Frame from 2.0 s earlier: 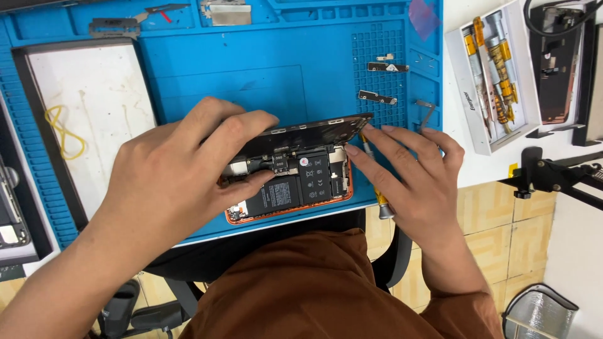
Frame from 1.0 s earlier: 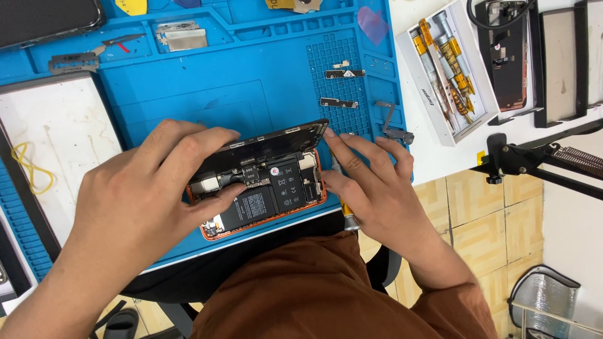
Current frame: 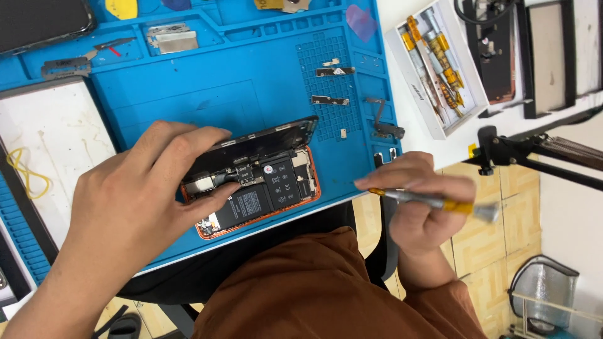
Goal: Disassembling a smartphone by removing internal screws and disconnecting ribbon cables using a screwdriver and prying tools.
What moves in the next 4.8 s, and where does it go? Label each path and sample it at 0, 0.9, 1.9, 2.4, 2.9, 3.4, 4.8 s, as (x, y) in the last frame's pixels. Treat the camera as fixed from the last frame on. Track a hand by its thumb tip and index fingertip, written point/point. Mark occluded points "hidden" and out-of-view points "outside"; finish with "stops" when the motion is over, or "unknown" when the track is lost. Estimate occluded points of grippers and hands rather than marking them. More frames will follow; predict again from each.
silver and yellow precision screwdriver: (433, 201) (437, 55) stops
original black phone display: (251, 148) (255, 173) (240, 147) (236, 153) (242, 150) (239, 149) (235, 152)
left hand: (229, 180)/(214, 135) (241, 222)/(222, 156) (219, 182)/(203, 136) (207, 184)/(191, 150) (218, 179)/(204, 142) (213, 182)/(198, 140) (211, 183)/(196, 144)
right hand: (421, 178)/(413, 190) (448, 237)/(446, 230) (240, 210)/(231, 193) (257, 214)/(253, 202) (255, 186)/(251, 179) (256, 181)/(253, 177) (250, 186)/(251, 184)

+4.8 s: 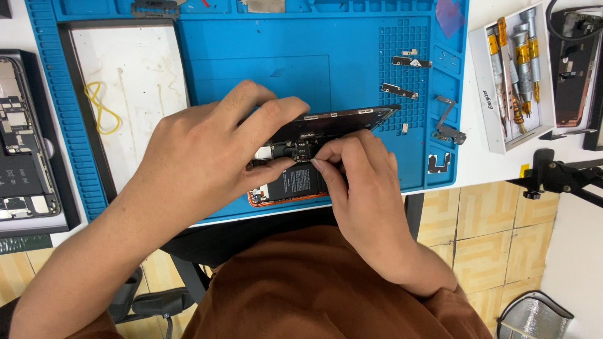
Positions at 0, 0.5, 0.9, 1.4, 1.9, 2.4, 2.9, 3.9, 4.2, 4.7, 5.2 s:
original black phone display: (325, 125) (298, 125) (294, 123) (325, 122) (370, 114) (380, 105) (378, 100) (335, 89) (359, 83) (384, 79) (389, 74)
small metal connector bracket: (307, 161) (508, 148) (417, 126) (404, 114) hidden hidden hidden hidden hidden hidden hidden
left hand: (289, 152)/(293, 109) (293, 162)/(300, 108) (299, 161)/(307, 110) (293, 142)/(296, 111) (279, 127)/(278, 114) (274, 129)/(269, 115) (277, 133)/(271, 113) (282, 159)/(292, 141) (265, 148)/(277, 132) (252, 145)/(256, 138) (253, 144)/(249, 140)
right hand: (321, 162)/(324, 161) (528, 149)/(536, 154) (435, 125)/(441, 122) (410, 112)/(410, 114) (321, 159)/(314, 166) (308, 152)/(305, 163) (301, 171)/(311, 173) (312, 180)/(309, 188) (271, 167)/(278, 182) (258, 158)/(270, 168) (260, 148)/(279, 187)

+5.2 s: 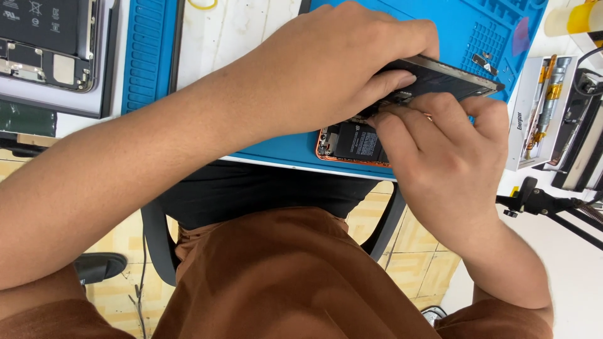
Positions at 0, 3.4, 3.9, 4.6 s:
original black phone display: (422, 80) outside stops
replacement black phone display: (576, 122) (597, 136) (584, 132) (574, 137)
left hand: (403, 77)/(409, 69) (381, 308)/(397, 310) (429, 256)/(412, 266) (411, 264)/(390, 274)
right hand: (389, 88)/(397, 134) outside (599, 158)/outside (595, 158)/outside

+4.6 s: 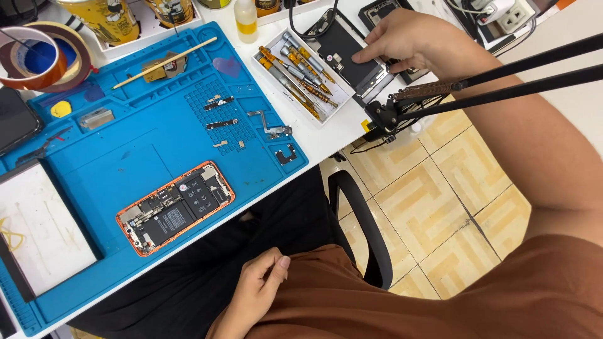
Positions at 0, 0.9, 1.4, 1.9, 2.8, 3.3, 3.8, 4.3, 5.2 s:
replacement black phone display: (345, 55) (499, 26) (346, 98) (139, 195) (106, 173) (109, 173) (113, 178) (110, 175) (107, 177)
left hand: (286, 259)/(282, 279) (267, 272)/(279, 264) (245, 327)/(262, 295) outside (91, 206)/(82, 184) (91, 203)/(89, 184) (98, 204)/(93, 187) (107, 213)/(88, 187) (105, 218)/(86, 189)
right hand: (355, 59)/(366, 49) (517, 33)/(502, 27) unknown

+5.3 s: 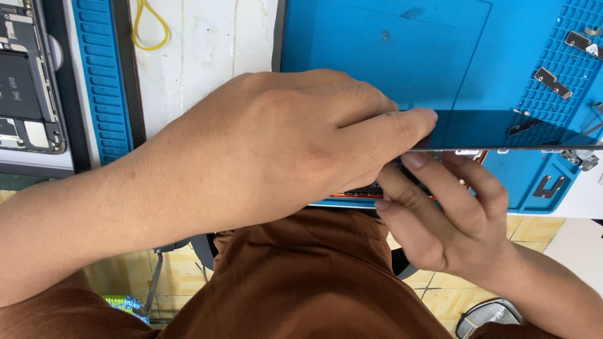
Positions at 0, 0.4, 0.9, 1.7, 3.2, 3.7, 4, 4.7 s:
replacement black phone display: (476, 131) (480, 132) (496, 133) (501, 135) (465, 149) (466, 152) (473, 153) (469, 155)
left hand: (359, 152)/(419, 112) (383, 143)/(402, 119) (369, 133)/(436, 115) (372, 133)/(434, 119) (488, 223)/(513, 182) (416, 208)/(409, 160) (422, 209)/(390, 167) (416, 208)/(401, 160)
right hand: (389, 205)/(391, 205) (371, 211)/(386, 220) (394, 199)/(381, 169) (406, 196)/(377, 165) (526, 188)/(523, 133) (530, 184)/(519, 140) (537, 178)/(521, 142) (540, 178)/(523, 140)

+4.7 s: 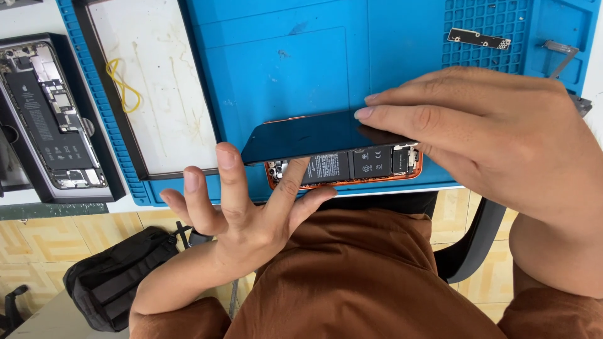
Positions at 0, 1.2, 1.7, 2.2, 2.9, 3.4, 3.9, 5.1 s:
replacement black phone display: (325, 137) (329, 135) (325, 137) (323, 140) (323, 142) (319, 139) (313, 138) (299, 143)
left hand: (341, 192)/(304, 151) (343, 193)/(304, 155) (344, 188)/(295, 161) (317, 200)/(283, 115) (276, 162)/(289, 128) (276, 153)/(283, 125) (272, 150)/(279, 125) (268, 153)/(264, 140)
right hand: (403, 144)/(368, 113) (401, 153)/(369, 116) (400, 146)/(366, 117) (401, 147)/(366, 122) (335, 204)/(351, 190) (319, 208)/(343, 195) (323, 210)/(333, 193) (298, 204)/(310, 192)

